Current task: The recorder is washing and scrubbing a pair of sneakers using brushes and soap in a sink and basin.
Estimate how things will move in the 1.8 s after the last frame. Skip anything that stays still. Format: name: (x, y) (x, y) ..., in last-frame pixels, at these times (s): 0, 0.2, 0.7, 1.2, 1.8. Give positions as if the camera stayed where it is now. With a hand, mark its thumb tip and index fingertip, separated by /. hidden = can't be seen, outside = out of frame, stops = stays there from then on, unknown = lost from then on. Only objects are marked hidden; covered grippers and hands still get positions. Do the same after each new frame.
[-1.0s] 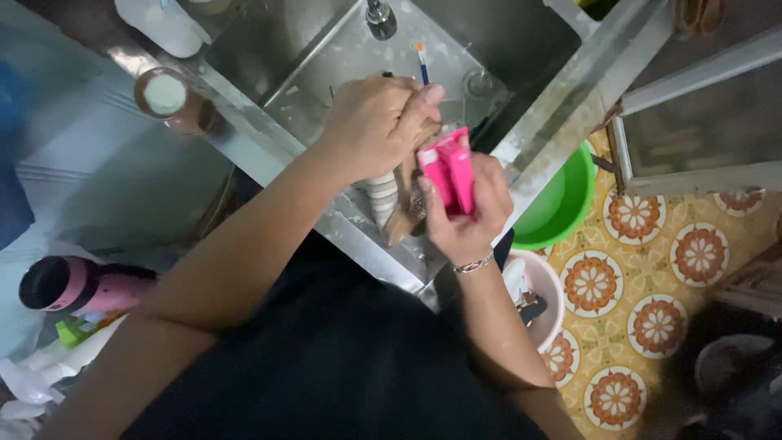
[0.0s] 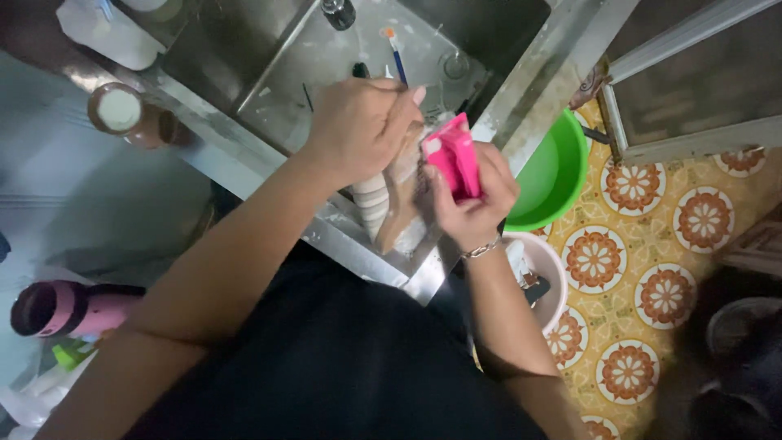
pink scrub brush: (453, 159) (433, 179) (425, 196) (420, 202) (444, 177)
left hand: (420, 91)/(412, 124) (419, 91)/(413, 124) (425, 99)/(418, 129) (423, 106)/(414, 134) (417, 111)/(412, 137)
right hand: (421, 174)/(447, 154) (419, 189)/(449, 169) (419, 194)/(442, 177) (409, 206)/(438, 178) (421, 192)/(445, 168)

